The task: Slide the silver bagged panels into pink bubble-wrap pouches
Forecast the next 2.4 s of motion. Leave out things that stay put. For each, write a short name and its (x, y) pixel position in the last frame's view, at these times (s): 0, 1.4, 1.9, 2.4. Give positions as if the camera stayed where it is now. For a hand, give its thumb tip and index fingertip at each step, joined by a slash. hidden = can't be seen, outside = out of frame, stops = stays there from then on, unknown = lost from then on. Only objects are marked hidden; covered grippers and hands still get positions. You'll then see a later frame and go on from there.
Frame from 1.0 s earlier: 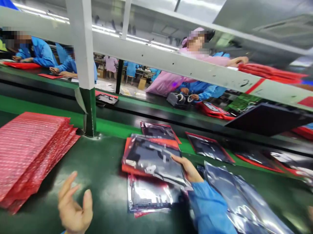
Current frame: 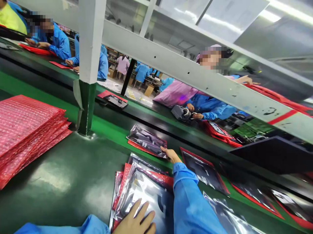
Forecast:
silver bagged panel with pink pouch: (146, 198) (176, 208) stops
silver bagged panel: (148, 141) outside outside outside
pink bubble-wrap pouch: hidden (112, 180) (114, 193) (121, 192)
left hand: (151, 227)/(153, 224) (110, 178)/(101, 168) (104, 175)/(94, 161) outside/(136, 224)
right hand: (162, 145)/(162, 150) outside unknown

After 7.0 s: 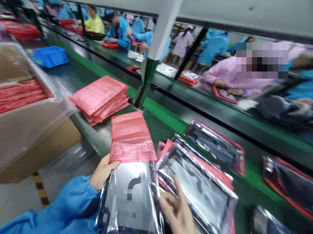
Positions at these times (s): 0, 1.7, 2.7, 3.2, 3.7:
pink bubble-wrap pouch: (131, 137) (113, 127) (119, 118) (118, 121) (118, 125)
silver bagged panel: (214, 145) (214, 145) (224, 156) (232, 165) (193, 198)
pink bubble-wrap pouch: hidden hidden hidden (218, 168) (190, 171)
left hand: (122, 162)/(122, 154) (91, 128)/(94, 133) (125, 136)/(129, 130) unknown
right hand: (159, 185)/(169, 168) (119, 150)/(117, 152) unknown

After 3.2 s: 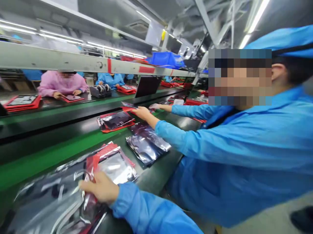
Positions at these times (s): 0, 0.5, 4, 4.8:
silver bagged panel: (49, 198) (93, 221) outside outside
pink bubble-wrap pouch: (92, 166) (93, 184) outside outside
right hand: (77, 184)/(87, 189) (124, 204)/(125, 196) outside/(102, 213) (74, 223)/(73, 230)

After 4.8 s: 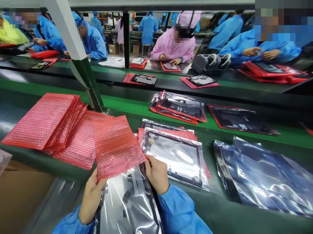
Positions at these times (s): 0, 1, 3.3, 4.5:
pink bubble-wrap pouch: (117, 146) (37, 199) (90, 137) (80, 147)
silver bagged panel: (182, 105) (182, 105) (163, 99) (180, 154)
pink bubble-wrap pouch: hidden hidden (147, 109) (175, 171)
left hand: (107, 174)/(107, 164) (69, 154)/(57, 171) (105, 156)/(102, 151) (147, 145)/(146, 142)
right hand: (145, 159)/(141, 160) (142, 146)/(157, 166) (171, 99)/(168, 104) (216, 157)/(210, 164)

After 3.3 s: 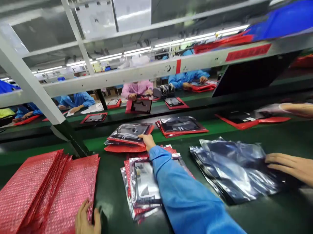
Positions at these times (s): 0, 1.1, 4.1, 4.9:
pink bubble-wrap pouch: (74, 190) (65, 204) stops
silver bagged panel: (130, 133) (160, 175) hidden (143, 222)
pink bubble-wrap pouch: (125, 142) (167, 197) (119, 166) (99, 184)
left hand: (94, 211)/(90, 205) (133, 178)/(133, 175) (113, 200)/(115, 187) (109, 225)/(109, 211)
right hand: (140, 130)/(139, 134) (189, 167)/(194, 175) unknown

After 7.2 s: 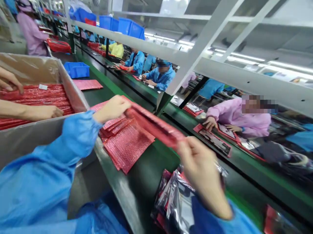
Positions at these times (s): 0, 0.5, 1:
pink bubble-wrap pouch: (154, 125) (126, 146) (126, 146)
silver bagged panel with pink pouch: hidden (200, 153) (188, 150)
right hand: (176, 140)/(175, 152) (190, 158)/(188, 158) (202, 156)/(206, 161)

